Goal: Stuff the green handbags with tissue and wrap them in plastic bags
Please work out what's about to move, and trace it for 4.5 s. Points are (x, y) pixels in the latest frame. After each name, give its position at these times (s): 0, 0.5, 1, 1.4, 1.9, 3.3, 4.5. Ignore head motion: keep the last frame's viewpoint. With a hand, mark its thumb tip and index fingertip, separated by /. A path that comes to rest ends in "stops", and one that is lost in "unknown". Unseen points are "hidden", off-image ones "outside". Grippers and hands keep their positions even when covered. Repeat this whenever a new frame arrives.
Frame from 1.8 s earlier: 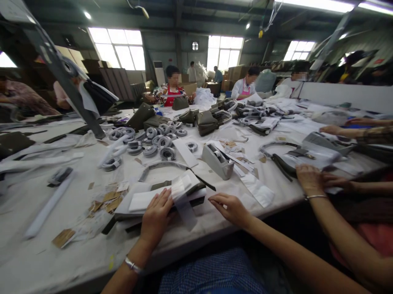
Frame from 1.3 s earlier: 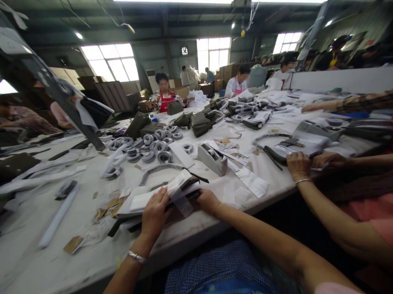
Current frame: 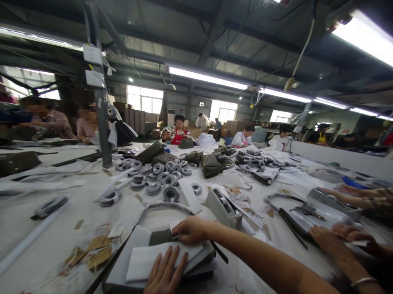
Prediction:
clear tape strip: (177, 230) (184, 218) (190, 238) (196, 251) (197, 256) (192, 248) (198, 267)
left hand: (169, 272)/(186, 256) (168, 270)/(185, 251) (171, 266)/(184, 247) (176, 266)/(184, 249) (180, 275)/(194, 255) (178, 276)/(193, 254) (188, 272)/(195, 251)
right hand: (183, 237)/(173, 237) (194, 213)/(189, 212) (206, 250)/(193, 249) (208, 268)/(194, 260) (205, 283)/(195, 264) (194, 275)/(189, 244) outside

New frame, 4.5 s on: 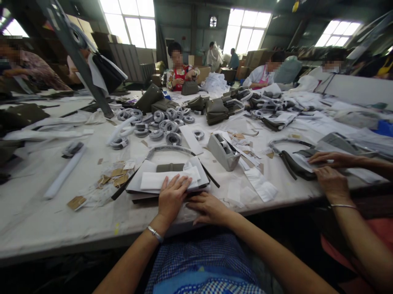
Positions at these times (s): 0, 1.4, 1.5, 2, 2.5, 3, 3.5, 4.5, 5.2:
clear tape strip: (194, 188) (200, 223) (200, 224) (196, 219) (196, 191) (193, 191) (195, 198) (193, 178) (198, 212)
right hand: (193, 227)/(186, 206) (206, 227)/(197, 214) (207, 221)/(196, 215) (205, 222)/(194, 223) (204, 205)/(199, 195) (199, 191)/(194, 194) (201, 200)/(196, 202) (200, 186)/(192, 177) (206, 212)/(194, 209)

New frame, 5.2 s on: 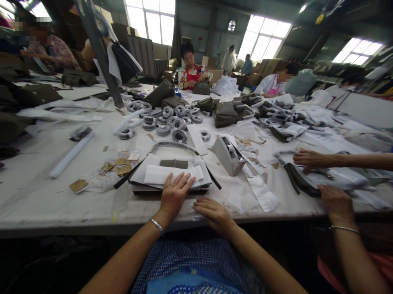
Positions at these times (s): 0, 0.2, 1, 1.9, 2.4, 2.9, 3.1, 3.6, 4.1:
clear tape strip: (198, 212) (196, 209) (195, 185) (195, 177) stops
right hand: (206, 213)/(193, 208) (205, 213)/(193, 213) (201, 181)/(196, 183) (192, 170)/(192, 170) (234, 147)/(234, 150) (236, 142)/(236, 148) (246, 152)/(245, 161) (248, 168)/(248, 173) (257, 165)/(257, 168)

